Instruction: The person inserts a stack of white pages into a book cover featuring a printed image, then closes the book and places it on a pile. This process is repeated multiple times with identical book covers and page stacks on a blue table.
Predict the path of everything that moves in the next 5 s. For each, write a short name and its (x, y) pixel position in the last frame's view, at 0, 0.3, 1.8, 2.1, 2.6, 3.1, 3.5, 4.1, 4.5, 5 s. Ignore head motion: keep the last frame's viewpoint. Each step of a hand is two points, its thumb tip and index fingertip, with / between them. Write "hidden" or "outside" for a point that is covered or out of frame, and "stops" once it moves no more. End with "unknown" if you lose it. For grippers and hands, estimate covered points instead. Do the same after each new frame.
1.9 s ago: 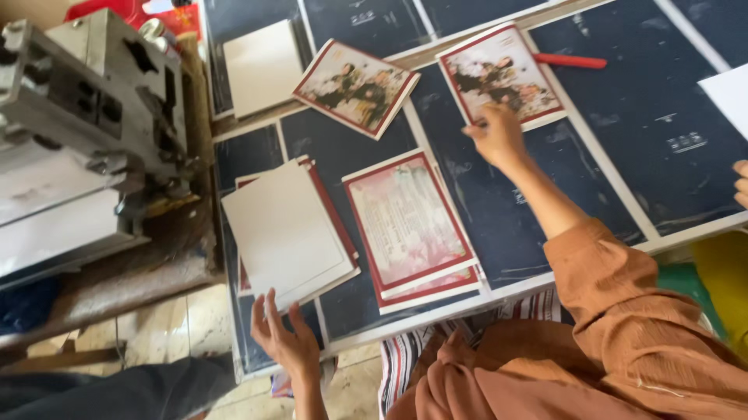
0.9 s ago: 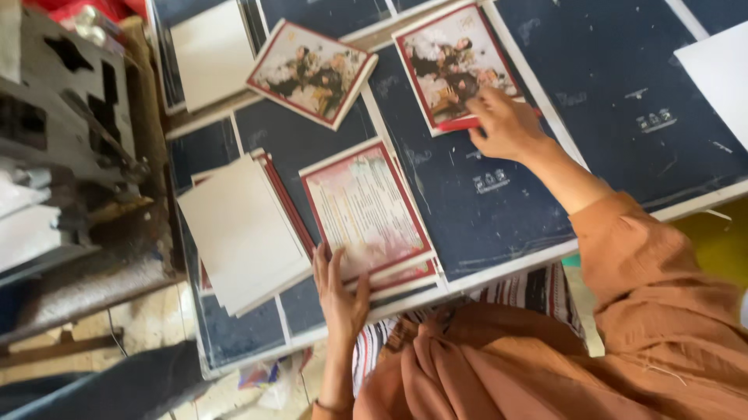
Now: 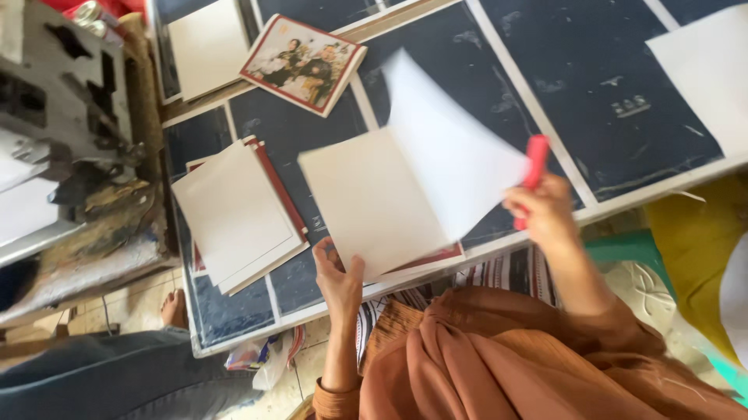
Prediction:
red stick tool: (531, 181) (607, 172) (449, 207) (444, 206) (540, 150) (429, 224) (457, 234) (364, 99) (331, 116) (516, 170)
red-bordered photo book cover: (421, 187) (431, 180) (431, 180) (431, 180) (434, 185) (386, 189) (392, 197) (392, 197) (392, 197) hidden
red-bordered photo book cover: (303, 64) (303, 64) (303, 64) (303, 64) (303, 64) (303, 64) (303, 64) (303, 64) (309, 83) (393, 186)
white page insert: (234, 213) (234, 213) (387, 194) (384, 198) (391, 209) hidden hidden hidden hidden hidden
left hand: (361, 260)/(337, 239) (291, 239)/(247, 235) (370, 256)/(349, 239) (368, 256)/(348, 241) (367, 253)/(342, 223) (341, 240)/(324, 209) (385, 267)/(364, 224) (385, 266)/(363, 224) (353, 248)/(338, 219) (350, 260)/(354, 264)
right hand: (506, 196)/(512, 189) (575, 177)/(593, 163) (434, 222)/(442, 196) (438, 223)/(447, 198) (518, 164)/(552, 148) (425, 250)/(407, 225) (472, 239)/(451, 236) (347, 113)/(346, 85) (336, 109)/(332, 111) (489, 180)/(490, 177)

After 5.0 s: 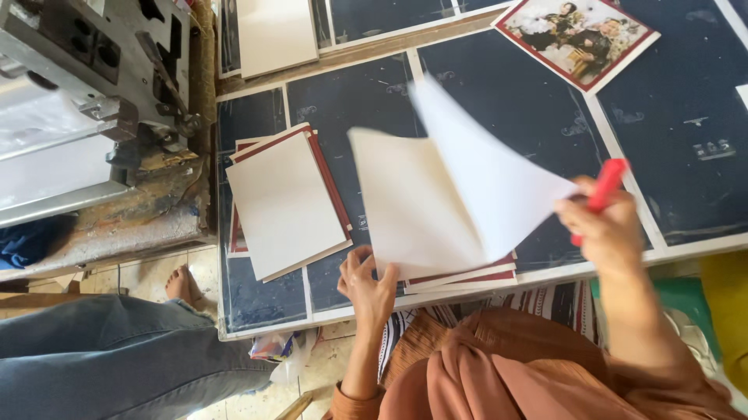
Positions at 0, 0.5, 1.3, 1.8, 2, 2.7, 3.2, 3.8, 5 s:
red stick tool: (598, 201) (682, 213) (507, 227) (479, 222) (535, 202) (485, 260) (485, 266) (492, 156) (510, 115)
red-bordered photo book cover: (458, 198) (481, 190) (481, 190) (481, 190) (481, 190) (444, 198) stops
white page insert: (286, 205) (283, 199) (428, 186) (423, 189) (426, 193) hidden hidden hidden hidden
left hand: (393, 267)/(394, 272) (282, 231)/(240, 245) (386, 247)/(378, 221) (386, 248)/(382, 221) (401, 248)/(402, 216) (400, 246)/(376, 206) (421, 280)/(408, 228) (422, 283)/(409, 231) unknown
right hand: (557, 206)/(558, 203) (634, 213)/(653, 220) (479, 233)/(493, 218) (468, 230)/(484, 207) (518, 197)/(548, 173) (459, 271)/(450, 240) (460, 280)/(451, 253) (476, 156)/(460, 149) (495, 103)/(497, 99)

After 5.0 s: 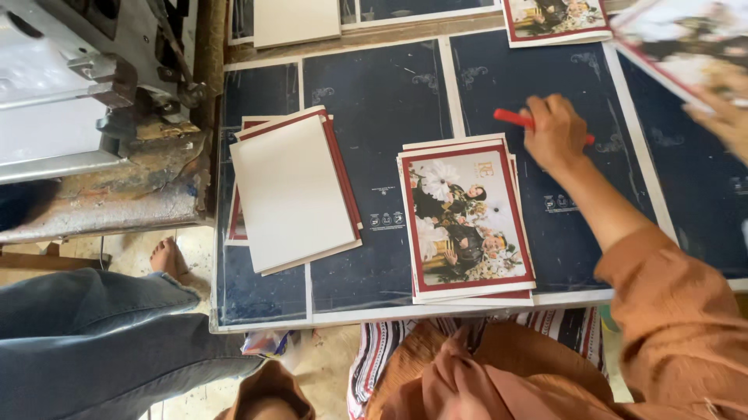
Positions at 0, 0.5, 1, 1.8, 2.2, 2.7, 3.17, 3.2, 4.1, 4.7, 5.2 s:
red stick tool: (542, 126) (534, 59) (534, 121) (527, 298) (536, 279) (698, 250) (670, 248) (654, 248) (524, 253) (595, 325) (523, 321)
red-bordered photo book cover: (556, 19) (556, 19) (533, 61) (498, 248) (498, 236) (523, 216) (523, 216) (523, 216) (523, 216) (523, 216) (487, 216)
white page insert: (292, 194) (292, 194) (292, 194) (292, 194) (292, 194) (292, 194) (284, 182) (288, 176) (447, 206) (458, 218) (413, 207)
right hand: (528, 112)/(531, 107) (528, 47)/(524, 41) (524, 112)/(522, 106) (495, 310)/(486, 310) (508, 301)/(497, 307) (655, 256)/(658, 246) (623, 239)/(635, 233) (613, 240)/(622, 235) (505, 259)/(518, 233) (562, 310)/(548, 299) (496, 326)/(495, 289)

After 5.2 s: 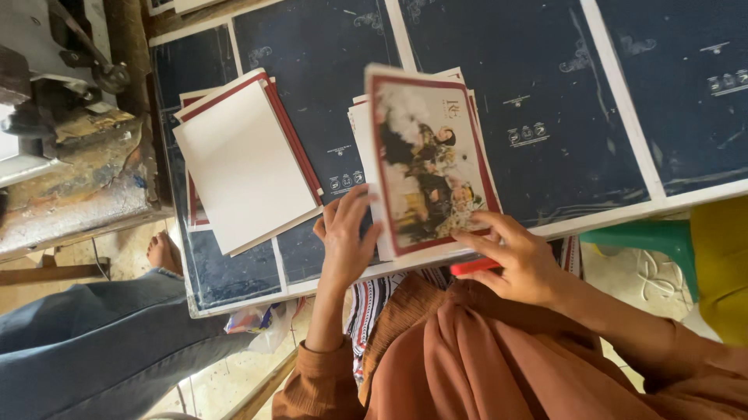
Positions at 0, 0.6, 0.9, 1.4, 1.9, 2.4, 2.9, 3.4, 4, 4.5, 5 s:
red stick tool: (485, 265) (505, 181) (484, 1) outside (559, 198) (508, 255) (582, 184) (671, 163) (606, 166) (478, 200) (624, 196)
red-bordered photo book cover: (428, 163) (412, 170) stops
red-bordered photo book cover: outside outside outside outside (538, 97) (470, 189) (465, 201) (457, 154) (457, 154) (457, 154) (568, 127)
white page insert: (245, 167) (245, 167) (245, 167) (245, 167) (245, 167) (245, 167) (245, 167) (245, 167) (234, 165) (346, 137) (215, 167)
left hand: (382, 226)/(376, 199) (395, 239)/(382, 194) (394, 233)/(381, 194) (393, 232)/(380, 196) (375, 222)/(373, 214) (485, 287)/(465, 283) (394, 249)/(395, 243) (249, 204)/(182, 209) (230, 209)/(193, 205) (327, 234)/(305, 215) (255, 277)/(220, 268)
right hand: (460, 273)/(456, 236) (482, 180)/(463, 174) (451, 6)/outside outside (556, 181)/(556, 178) (469, 269)/(476, 275) (541, 195)/(536, 178) (624, 168)/(641, 154) (564, 166)/(585, 160) (446, 207)/(458, 165) (599, 209)/(620, 165)

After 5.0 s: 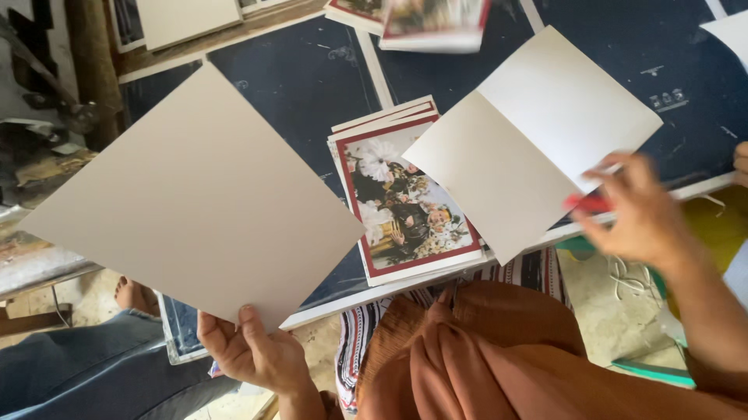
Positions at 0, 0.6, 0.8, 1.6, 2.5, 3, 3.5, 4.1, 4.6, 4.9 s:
red stick tool: (594, 203) (421, 208) (416, 207) (487, 196) (559, 267) (490, 260) (468, 90) (456, 228) (673, 197) (674, 191)
red-bordered photo book cover: (535, 142) (486, 166) (471, 163) (471, 163) (472, 173) (413, 182) (419, 190) hidden hidden hidden
red-bordered photo book cover: (435, 21) (435, 21) (435, 21) (435, 21) (435, 21) (435, 21) (435, 21) (404, 164) (438, 174) (438, 174)
white page insert: (199, 204) (123, 251) (231, 217) (408, 165) (411, 188) hidden hidden hidden hidden hidden
left hand: (244, 313)/(207, 307) (203, 360)/(162, 353) (274, 328)/(236, 324) (383, 238)/(368, 204) (442, 250)/(437, 203) (413, 246)/(379, 184) (409, 247)/(381, 195) (370, 218)/(370, 218) (316, 237)/(273, 231) (235, 238)/(175, 248)
right hand: (573, 217)/(586, 175) (406, 215)/(412, 213) (390, 235)/(383, 201) (465, 203)/(481, 182) (524, 278)/(528, 236) (455, 275)/(448, 246) (428, 92)/(440, 65) (441, 225)/(436, 222) (630, 179)/(671, 155) (622, 175)/(670, 147)

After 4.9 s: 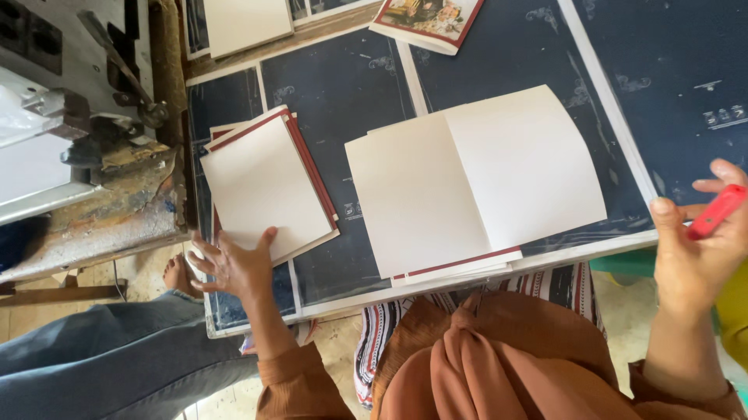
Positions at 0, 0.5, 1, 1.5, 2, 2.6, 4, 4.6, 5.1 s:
red stick tool: (716, 213) (505, 229) (493, 218) (613, 163) (498, 205) (502, 223) (604, 227) (661, 217) (493, 222)
red-bordered photo book cover: (469, 182) (469, 182) (469, 182) (471, 179) (440, 172) (427, 194) stops
red-bordered photo book cover: (427, 19) (427, 19) (427, 19) (427, 19) (427, 19) (427, 19) (466, 185) stops
white page insert: (265, 192) (399, 162) (408, 179) (417, 193) (385, 197) hidden hidden hidden hidden
white page insert: hidden (266, 193) (266, 193) (266, 193) (266, 193) (266, 193) (266, 193) (257, 194) (314, 155)
left hand: (273, 228)/(221, 233) (354, 255)/(320, 229) (388, 250)/(374, 219) (386, 249)/(391, 220) (394, 251)/(397, 220) (413, 277)/(389, 218) (381, 262)/(376, 269) (243, 240)/(214, 236) (344, 269)/(309, 278)
right hand: (659, 194)/(715, 168) (478, 231)/(482, 205) (474, 216)/(482, 200) (590, 169)/(622, 183) (500, 214)/(463, 195) (477, 228)/(457, 222) (568, 233)/(561, 244) (619, 209)/(633, 209) (466, 230)/(461, 194)

